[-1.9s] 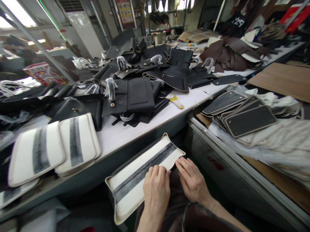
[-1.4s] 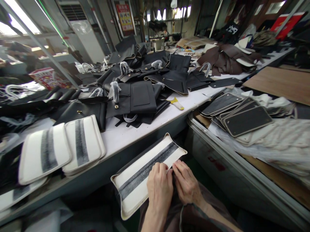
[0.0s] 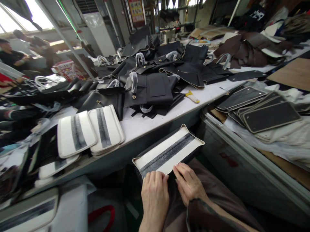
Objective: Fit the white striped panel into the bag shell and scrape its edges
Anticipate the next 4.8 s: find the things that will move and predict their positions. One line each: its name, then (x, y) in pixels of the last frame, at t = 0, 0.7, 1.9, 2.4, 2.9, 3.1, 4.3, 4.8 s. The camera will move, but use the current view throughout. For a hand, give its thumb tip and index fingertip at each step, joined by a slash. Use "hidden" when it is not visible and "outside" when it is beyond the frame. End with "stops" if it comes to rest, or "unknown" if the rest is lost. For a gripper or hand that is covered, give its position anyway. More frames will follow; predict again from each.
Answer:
black bag shell with white striped panel: (168, 157) (168, 157) hidden (185, 135) (177, 142) (172, 148) (182, 151) (179, 152)
yellow scraper with taped handle: (192, 97) (192, 97) (192, 97) (192, 97) (188, 94) (201, 102) hidden (214, 147)
left hand: (164, 177)/(165, 182) (156, 186)/(155, 186) unknown
right hand: (181, 178)/(173, 167) (175, 185)/(167, 174) unknown

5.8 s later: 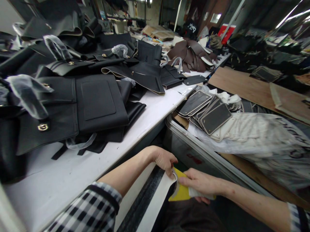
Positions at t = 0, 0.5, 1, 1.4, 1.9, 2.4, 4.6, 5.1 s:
black bag shell with white striped panel: (146, 198) (147, 195) (146, 196) (144, 199) (139, 213) (142, 215) (149, 192) (149, 194)
yellow scraper with taped handle: (186, 189) (183, 191) (181, 192) (178, 189) (170, 199) (186, 218) hidden hidden
left hand: (172, 183)/(177, 164) (170, 182)/(179, 165) (170, 182)/(179, 166) (166, 181)/(173, 171) (173, 176)/(167, 170) (174, 183)/(170, 171) (144, 160)/(151, 165) (147, 160)/(151, 168)
right hand: (177, 179)/(185, 193) (175, 179)/(179, 195) (172, 178)/(177, 193) (168, 178)/(178, 195) (166, 181)/(169, 201) (180, 213)/(179, 228) unknown

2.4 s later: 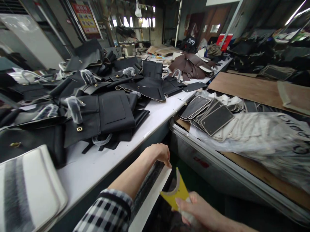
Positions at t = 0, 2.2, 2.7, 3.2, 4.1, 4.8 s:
black bag shell with white striped panel: (145, 193) (151, 177) (151, 178) (149, 179) (149, 176) (149, 173)
yellow scraper with taped handle: (181, 198) hidden hidden hidden (156, 142) hidden
left hand: (171, 171)/(169, 163) (147, 152)/(153, 159) (149, 152)/(153, 160) (151, 152)/(149, 164) (150, 153)/(155, 151) (149, 151)/(155, 151)

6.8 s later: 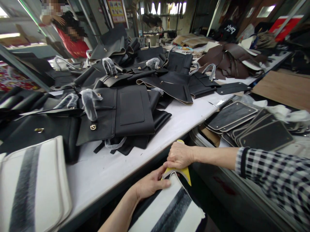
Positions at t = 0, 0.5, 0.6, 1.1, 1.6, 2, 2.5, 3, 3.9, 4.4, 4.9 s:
black bag shell with white striped panel: (169, 211) (168, 212) (168, 213) (169, 211) (170, 212) (167, 216) (159, 230) (157, 229) hidden hidden outside
yellow scraper with taped handle: (179, 168) (180, 171) (180, 171) (182, 171) (182, 175) (185, 181) (188, 189) (192, 190) hidden hidden (167, 167)
left hand: (172, 184)/(176, 166) (174, 184)/(178, 170) (175, 181)/(178, 172) (174, 178)/(174, 178) (174, 177)/(173, 179) (174, 177)/(173, 182) (167, 173)/(172, 178) (171, 178)/(173, 174) unknown
right hand: (164, 165)/(174, 163) (165, 165)/(175, 165) (165, 165)/(175, 165) (164, 164)/(175, 165) (165, 163)/(176, 167) (167, 165)/(178, 170) (171, 173)/(179, 176) (175, 169)/(187, 186) unknown

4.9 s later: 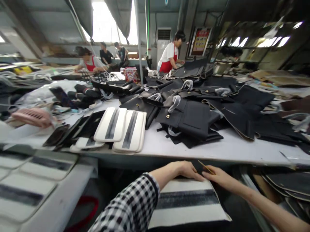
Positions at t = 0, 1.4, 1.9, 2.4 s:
black bag shell with white striped panel: (186, 201) hidden (165, 198) (163, 197)
yellow scraper with taped handle: (208, 169) (146, 174) (142, 175) (142, 176)
right hand: (202, 174)/(200, 171) (133, 169)/(143, 170) (126, 179)/(137, 175) (127, 182)/(137, 177)

